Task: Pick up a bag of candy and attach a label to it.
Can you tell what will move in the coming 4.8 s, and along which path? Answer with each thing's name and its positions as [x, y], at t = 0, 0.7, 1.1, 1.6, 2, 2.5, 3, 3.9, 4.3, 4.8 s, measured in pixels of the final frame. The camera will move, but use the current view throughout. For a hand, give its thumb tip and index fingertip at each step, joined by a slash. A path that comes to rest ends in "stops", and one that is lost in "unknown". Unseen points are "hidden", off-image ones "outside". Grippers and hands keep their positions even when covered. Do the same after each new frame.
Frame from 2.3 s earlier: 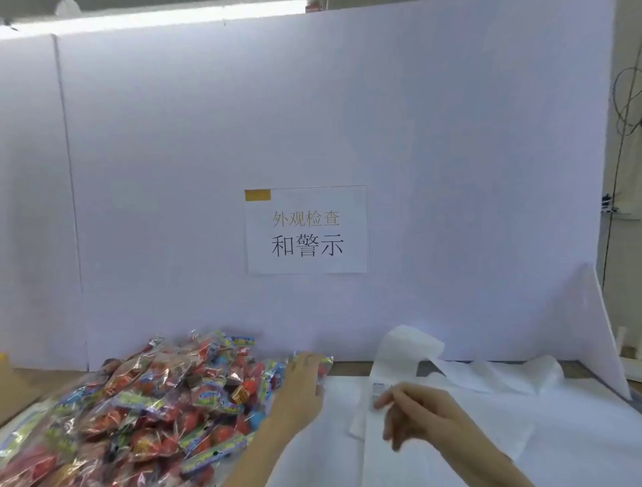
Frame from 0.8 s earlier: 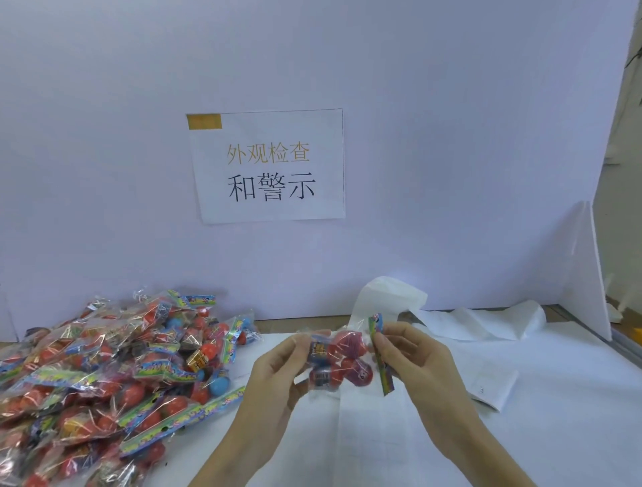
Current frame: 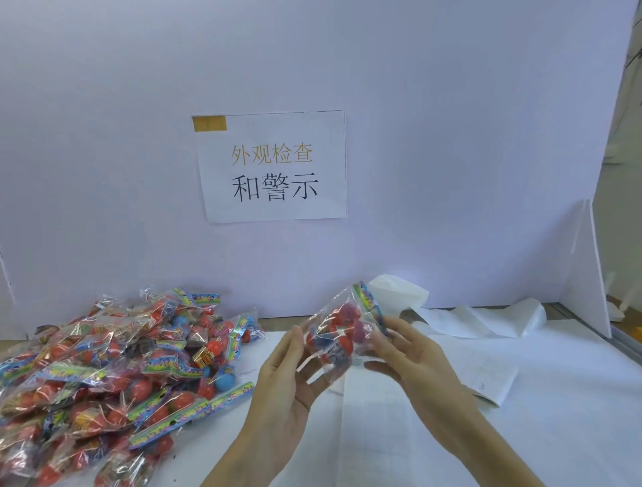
clear bag of red candy eggs: [341, 329] [359, 362] [343, 337] [340, 364] [344, 359] [344, 353] [354, 388] [359, 337] [351, 334] [350, 383]
left hand: [303, 332]/[325, 326] [339, 354]/[340, 342] [322, 348]/[326, 338] [323, 339]/[327, 339] [316, 334]/[318, 342] [330, 346]/[333, 335] [345, 346]/[344, 335] [335, 352]/[325, 337] [334, 362]/[331, 352] [329, 348]/[336, 354]
right hand: [373, 329]/[361, 315] [380, 328]/[355, 333] [365, 346]/[359, 330] [364, 343]/[349, 341] [383, 330]/[355, 326] [379, 331]/[356, 325] [364, 348]/[352, 358] [375, 355]/[369, 324] [373, 348]/[365, 334] [370, 346]/[353, 357]

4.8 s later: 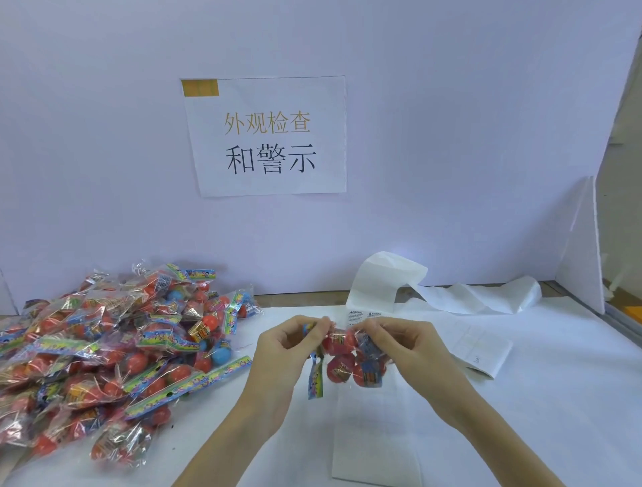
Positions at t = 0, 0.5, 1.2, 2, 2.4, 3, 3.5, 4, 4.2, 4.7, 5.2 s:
clear bag of red candy eggs: [348, 355] [326, 329] [348, 302] [320, 329] [294, 317] [313, 314] [318, 318] [306, 318] [306, 317] [287, 296] [322, 307]
small white printed label: hidden hidden hidden hidden [356, 319] [349, 339] [354, 337] [346, 335] [346, 336] [358, 313] [344, 329]
long white label backing strip: [370, 344] [370, 344] [370, 344] [370, 344] [371, 343] [360, 351] [354, 353] [351, 353] [350, 353] [348, 358] [348, 358]
left hand: [328, 321]/[334, 327] [299, 300]/[309, 311] [318, 318]/[333, 324] [318, 322]/[317, 315] [287, 322]/[293, 282] [337, 337]/[335, 334] [339, 334]/[336, 332] [330, 331]/[327, 333] [330, 330]/[327, 331] [304, 307]/[290, 267] [340, 328]/[323, 275]
right hand: [368, 320]/[351, 330] [360, 333]/[348, 332] [379, 318]/[368, 308] [358, 336]/[354, 318] [376, 328]/[371, 311] [359, 342]/[357, 334] [368, 336]/[365, 332] [362, 341]/[353, 332] [358, 341]/[351, 338] [372, 313]/[366, 311] [355, 326]/[360, 291]

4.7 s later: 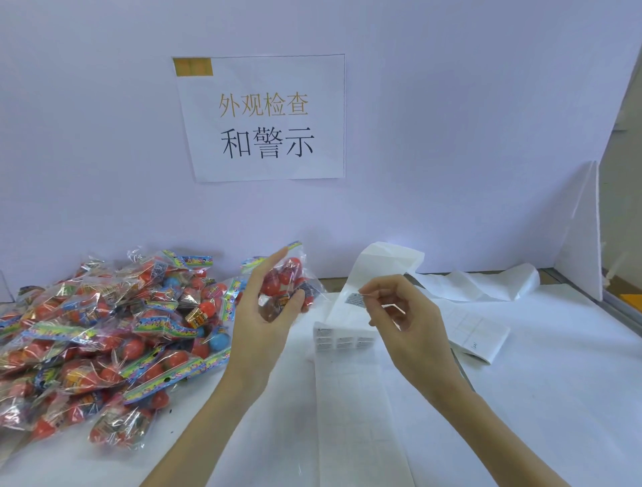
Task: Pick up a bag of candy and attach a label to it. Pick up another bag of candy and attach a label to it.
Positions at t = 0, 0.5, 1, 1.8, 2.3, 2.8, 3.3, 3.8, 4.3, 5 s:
clear bag of red candy eggs: [284, 282] [319, 293] [321, 295] [324, 300] [325, 301] [340, 310] hidden hidden hidden hidden
clear bag of red candy eggs: [212, 306] [212, 306] [212, 306] [212, 306] [212, 306] [212, 306] [213, 303] [233, 298] [225, 312] [321, 297]
small white printed label: [356, 299] [342, 316] [344, 318] [345, 320] [343, 319] hidden hidden hidden hidden hidden
left hand: [301, 293]/[287, 252] [338, 314]/[321, 261] [337, 322]/[325, 267] [348, 313]/[316, 262] [341, 312]/[293, 252] [305, 289]/[293, 252] [227, 353]/[205, 317] [260, 301]/[262, 293] [254, 319]/[247, 320] [312, 304]/[304, 279]
right hand: [370, 299]/[364, 297] [353, 312]/[358, 277] [352, 315]/[360, 282] [344, 310]/[344, 318] [346, 310]/[338, 321] [361, 303]/[352, 316] [422, 272]/[390, 269] [384, 290]/[366, 295] [375, 297]/[359, 302] [365, 302]/[349, 291]

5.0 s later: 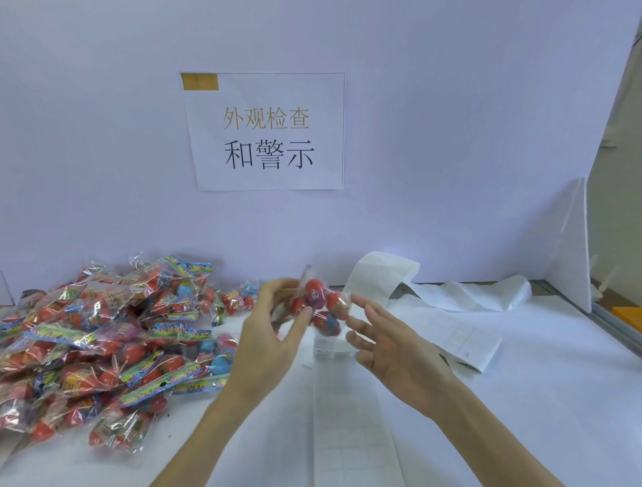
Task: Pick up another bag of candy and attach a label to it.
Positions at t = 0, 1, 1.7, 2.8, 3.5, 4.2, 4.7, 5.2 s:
clear bag of red candy eggs: [318, 304] [339, 333] [348, 351] [353, 358] [347, 344] [345, 341] [353, 341] [352, 348]
left hand: [309, 311]/[302, 286] [319, 304]/[321, 317] [334, 320]/[335, 326] [325, 317]/[326, 327] [314, 315]/[316, 303] [312, 310]/[314, 314] [317, 312]/[321, 322] [328, 319]/[323, 330]
right hand: [361, 310]/[345, 299] [360, 307]/[349, 308] [365, 304]/[347, 311] [370, 297]/[340, 307] [347, 323]/[347, 322] [362, 306]/[350, 305] [360, 310]/[351, 315] [364, 307]/[345, 316]

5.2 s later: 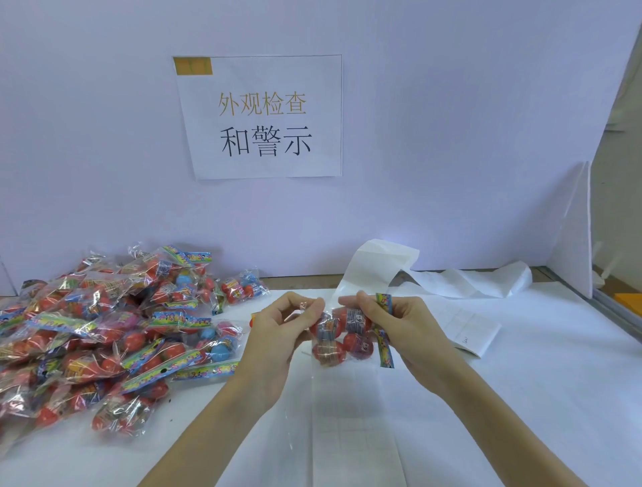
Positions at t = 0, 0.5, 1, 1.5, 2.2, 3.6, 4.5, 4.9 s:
clear bag of red candy eggs: [349, 333] [348, 317] [340, 290] [347, 331] [343, 332] [338, 326] [347, 354] [329, 331]
left hand: [326, 306]/[320, 317] [319, 299]/[326, 296] [331, 307]/[316, 279] [326, 308]/[325, 320] [334, 301]/[337, 307] [320, 303]/[318, 305] [337, 309]/[345, 313] [320, 302]/[320, 306]
right hand: [361, 293]/[342, 302] [378, 279]/[349, 290] [359, 297]/[343, 299] [363, 292]/[345, 319] [342, 316]/[342, 329] [362, 291]/[343, 302] [354, 297]/[350, 319] [356, 301]/[343, 301]

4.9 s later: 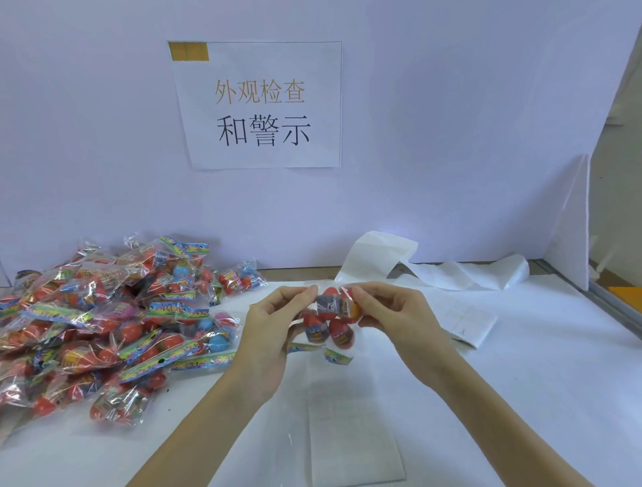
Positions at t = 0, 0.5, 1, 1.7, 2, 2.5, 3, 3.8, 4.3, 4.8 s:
clear bag of red candy eggs: [327, 321] [344, 298] [345, 307] [341, 297] [261, 274] [304, 294] [308, 297] [269, 277] [309, 276] [313, 278]
small white printed label: hidden hidden hidden hidden hidden [333, 314] [330, 309] [346, 288] [336, 292] [334, 299]
left hand: [318, 292]/[319, 296] [305, 289]/[309, 292] [317, 287]/[317, 296] [317, 284]/[306, 271] [268, 281]/[279, 279] [321, 316]/[323, 312] [320, 308]/[325, 317] [284, 290]/[290, 274] [319, 287]/[314, 258] [315, 287]/[316, 260]
right hand: [355, 292]/[342, 292] [349, 306]/[350, 296] [369, 278]/[371, 312] [358, 292]/[342, 299] [351, 310]/[339, 291] [349, 319]/[332, 308] [345, 312]/[337, 301] [359, 294]/[353, 288] [351, 291]/[347, 262] [348, 298]/[353, 268]

